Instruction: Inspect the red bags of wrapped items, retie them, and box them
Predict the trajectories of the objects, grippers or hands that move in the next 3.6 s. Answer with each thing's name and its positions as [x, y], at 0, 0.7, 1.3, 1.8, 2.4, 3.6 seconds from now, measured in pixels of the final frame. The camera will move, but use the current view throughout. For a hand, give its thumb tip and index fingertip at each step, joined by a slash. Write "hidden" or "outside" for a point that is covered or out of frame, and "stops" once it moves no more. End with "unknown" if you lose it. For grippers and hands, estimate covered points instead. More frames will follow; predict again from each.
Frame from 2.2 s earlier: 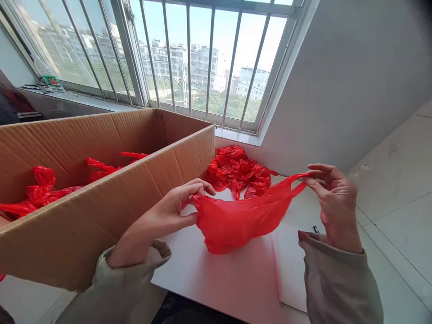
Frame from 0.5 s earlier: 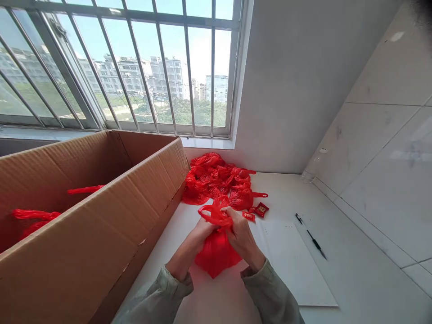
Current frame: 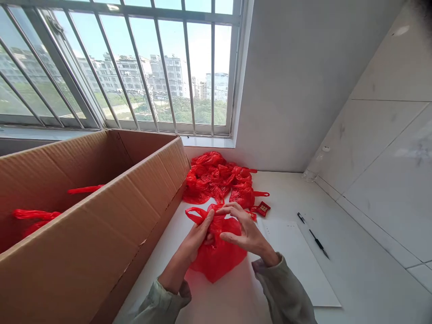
red plastic bag of wrapped items: [217, 249] [212, 253] [218, 254] [217, 253] [217, 251] [205, 277]
left hand: [216, 210]/[213, 232] [225, 228]/[221, 228] [211, 224]/[214, 228] [203, 236]/[215, 230] [189, 264]/[186, 284] [206, 246]/[206, 257]
right hand: [219, 232]/[217, 213] [229, 230]/[228, 228] [227, 220]/[217, 214] [230, 214]/[234, 226] [241, 216]/[245, 227] [205, 243]/[199, 247]

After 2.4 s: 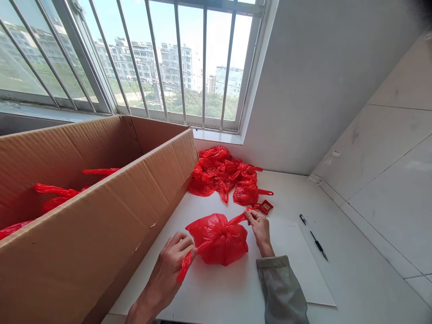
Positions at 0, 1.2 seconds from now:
red plastic bag of wrapped items: [220, 240] [210, 262]
left hand: [195, 248]/[191, 266] [212, 233]/[211, 244]
right hand: [245, 210]/[248, 221] [212, 230]/[205, 234]

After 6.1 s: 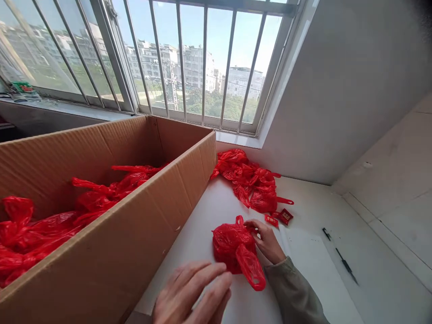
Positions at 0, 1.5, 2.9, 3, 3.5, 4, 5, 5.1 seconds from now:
red plastic bag of wrapped items: [234, 248] [251, 246] [258, 268] [257, 266] [254, 264] [250, 260] [262, 264] [262, 266]
left hand: [217, 290]/[231, 271] [230, 225]/[229, 226] [200, 276]/[219, 252] [199, 278]/[220, 246] [217, 284]/[242, 261] [237, 261]/[243, 250] [210, 263]/[216, 243] [201, 261]/[210, 239]
right hand: [253, 232]/[244, 228] [281, 227]/[278, 226] [279, 291]/[280, 251] [277, 294]/[279, 251] [264, 260]/[265, 265] [259, 275]/[250, 266] [335, 289]/[316, 290] [345, 281]/[328, 289]

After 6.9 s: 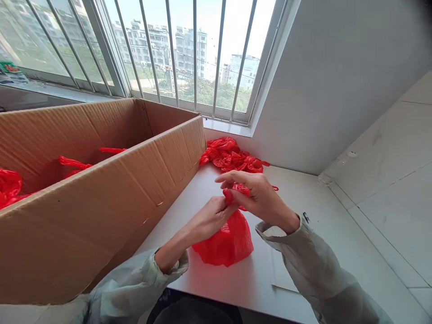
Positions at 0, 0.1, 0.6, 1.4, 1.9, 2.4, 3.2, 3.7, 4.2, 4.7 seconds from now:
red plastic bag of wrapped items: [224, 238] [224, 237] [222, 236] [222, 239] [222, 240] [223, 243] [221, 247] [218, 245] [219, 253] [217, 255]
left hand: [243, 202]/[226, 214] [240, 194]/[227, 211] [239, 216]/[241, 212] [223, 217]/[230, 203] [196, 240]/[187, 254] [229, 221]/[222, 241] [221, 223]/[217, 232] [218, 239]/[211, 242] [222, 233]/[225, 233] [205, 242]/[208, 247]
right hand: [235, 189]/[221, 185] [235, 193]/[228, 186] [247, 236]/[242, 236] [245, 204]/[238, 210] [259, 217]/[255, 223] [247, 206]/[246, 214] [228, 223]/[222, 228] [231, 233]/[222, 230] [224, 228]/[217, 227] [235, 236]/[229, 237]

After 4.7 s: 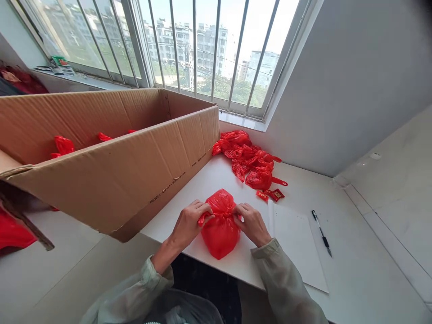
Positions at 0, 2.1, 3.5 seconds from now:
large cardboard box: [121, 155] [139, 147] [130, 145]
left hand: [211, 213]/[213, 218] [27, 178]/[13, 183] [8, 161]/outside
right hand: [238, 214]/[233, 214] [107, 170]/[86, 178] [100, 203]/[96, 208]

